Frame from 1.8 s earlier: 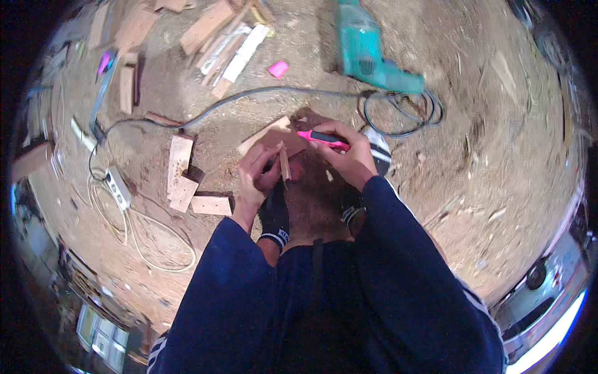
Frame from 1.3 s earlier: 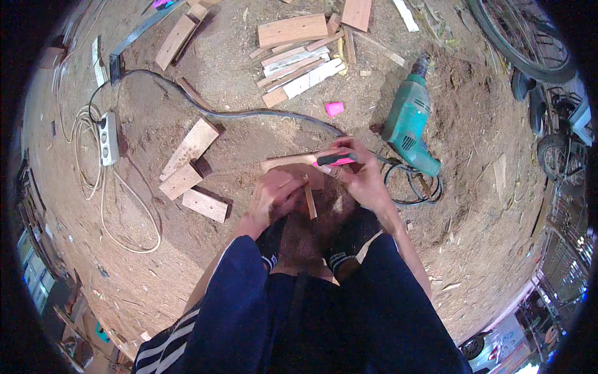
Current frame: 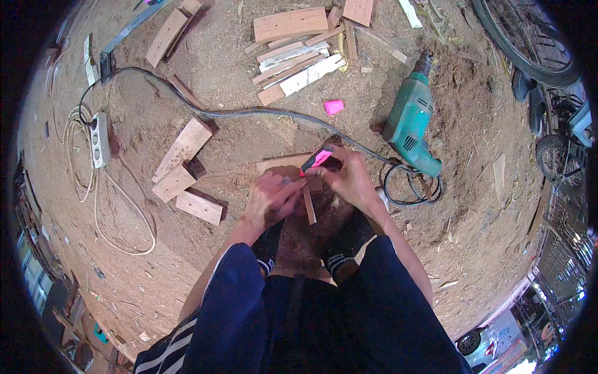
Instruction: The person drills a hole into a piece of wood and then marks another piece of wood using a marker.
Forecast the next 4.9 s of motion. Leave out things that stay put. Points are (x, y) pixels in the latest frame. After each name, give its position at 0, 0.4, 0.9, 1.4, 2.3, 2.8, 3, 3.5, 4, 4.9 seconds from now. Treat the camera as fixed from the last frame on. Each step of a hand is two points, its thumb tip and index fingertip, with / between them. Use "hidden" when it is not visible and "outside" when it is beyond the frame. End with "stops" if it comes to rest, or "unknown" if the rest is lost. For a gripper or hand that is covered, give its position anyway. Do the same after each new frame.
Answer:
pink and black highlighter: (318, 159) (317, 159) (317, 161) (333, 163) (318, 161) (311, 160) stops
right hand: (311, 171)/(313, 161) (311, 172)/(313, 161) (315, 172)/(315, 161) (323, 173)/(328, 159) (313, 173)/(314, 164) stops

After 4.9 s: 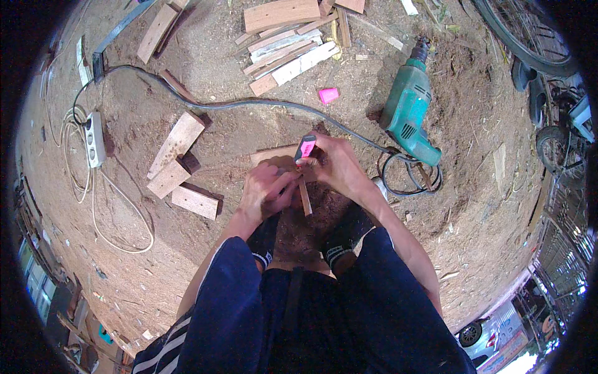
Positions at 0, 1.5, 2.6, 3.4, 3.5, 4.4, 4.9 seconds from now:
pink and black highlighter: (306, 150) (324, 175) (324, 178) (305, 199) (308, 187) (300, 183) (307, 184)
small thin wooden piece: (305, 194) (297, 194) (297, 194) (288, 190) (289, 190) (283, 189) (281, 189)
left hand: (294, 184)/(296, 175) (290, 178)/(296, 172) (289, 178)/(294, 173) (289, 178)/(295, 169) (287, 178)/(294, 168) (285, 180)/(289, 168) (283, 187)/(287, 166)
right hand: (308, 163)/(307, 153) (311, 174)/(314, 164) (310, 177)/(314, 166) (307, 209)/(299, 189) (304, 206)/(298, 187) (296, 198)/(297, 180) (308, 197)/(297, 176)

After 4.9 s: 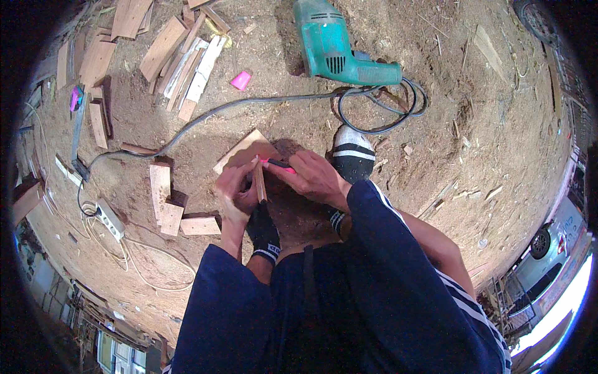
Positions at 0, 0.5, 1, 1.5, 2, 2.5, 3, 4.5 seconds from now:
pink and black highlighter: (278, 166) (281, 165) (277, 166) (280, 166) (314, 133) (248, 131) (277, 100) (302, 159)
small thin wooden piece: (260, 181) (263, 181) (258, 180) (260, 180) (278, 174) (292, 171) hidden (248, 143)
left hand: (262, 179)/(254, 159) (260, 170)/(259, 159) (258, 170)/(255, 160) (261, 169)/(258, 159) (268, 172)/(264, 157) (277, 173)/(271, 161) (275, 191)/(273, 182) (258, 169)/(243, 158)
right hand: (287, 178)/(264, 164) (291, 178)/(268, 162) (286, 178)/(262, 164) (291, 176)/(265, 163) (312, 140)/(312, 128) (254, 139)/(243, 126) (275, 108)/(274, 95) (293, 155)/(293, 145)

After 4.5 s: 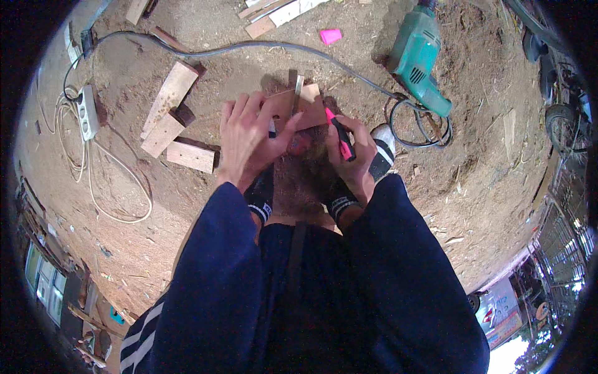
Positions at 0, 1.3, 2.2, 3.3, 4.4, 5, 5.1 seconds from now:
pink and black highlighter: (340, 134) (316, 136) (318, 135) stops
small thin wooden piece: (295, 93) (294, 107) (295, 107) hidden (295, 107) stops
left hand: (292, 123)/(282, 105) (292, 136)/(296, 92) (294, 136)/(297, 92) unknown
right hand: (332, 126)/(340, 117) (304, 136)/(310, 116) (307, 136)/(312, 116) (308, 127)/(312, 108) (310, 124)/(312, 108) (310, 130)/(311, 114) (308, 129)/(310, 111)

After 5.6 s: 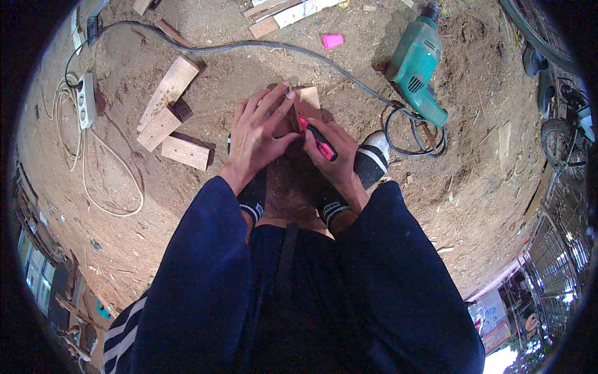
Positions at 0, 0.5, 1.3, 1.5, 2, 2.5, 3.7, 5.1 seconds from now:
pink and black highlighter: (320, 140) (318, 138) (359, 129) (371, 124) (357, 121) (344, 125) (376, 120) (374, 125)
small thin wooden piece: (294, 110) (294, 111) (295, 131) (304, 131) (313, 116) (317, 119) (352, 98) (354, 105)
wooden board with a slot: (290, 108) (290, 108) (290, 108) (290, 108) (290, 108) (290, 108) (190, 45) (196, 17)
left hand: (291, 138)/(297, 94) (290, 137)/(298, 94) (294, 133)/(292, 96) (285, 123)/(284, 104) (301, 104)/(298, 91) (309, 119)/(305, 98) (202, 67)/(174, 37) (201, 53)/(195, 33)
right hand: (309, 134)/(311, 119) (306, 134)/(309, 118) (356, 122)/(362, 110) (358, 122)/(363, 108) (337, 127)/(352, 108) (318, 137)/(339, 109) (354, 119)/(372, 110) (356, 126)/(373, 117)

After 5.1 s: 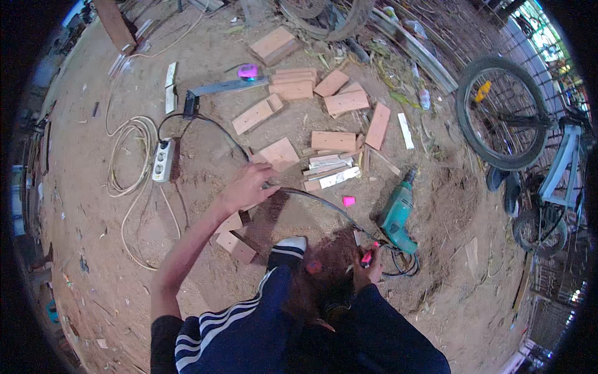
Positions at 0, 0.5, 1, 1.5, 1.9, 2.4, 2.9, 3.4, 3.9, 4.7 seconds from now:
pink and black highlighter: (369, 255) (395, 293) (397, 302) (390, 285) (386, 273) (369, 260) (359, 256) (357, 257) (356, 268) (346, 248)
small thin wooden piece: (357, 241) (367, 250) (376, 259) (384, 267) (376, 256) (358, 245) (345, 242) (343, 252) (333, 253) (304, 245)
plain wide wooden board: (271, 42) (271, 42) (282, 38) (319, 203) (316, 226) (319, 235) (323, 239) (326, 234) stops
left hand: (274, 185)/(273, 169) (265, 64)/(259, 56) (270, 54)/(264, 36) (295, 213)/(312, 184) (304, 231)/(308, 213) (308, 240)/(320, 224) (329, 242)/(331, 228) (342, 263)/(345, 254) (333, 253)/(328, 240) (307, 240)/(309, 234)
right hand: (357, 256)/(369, 250) (383, 285)/(395, 284) (383, 295)/(395, 295) (378, 277)/(391, 277) (371, 266)/(383, 267) (350, 260)/(367, 254) (345, 259)/(359, 250) (342, 261)/(352, 252) (338, 272)/(353, 264) (330, 263)/(344, 234)

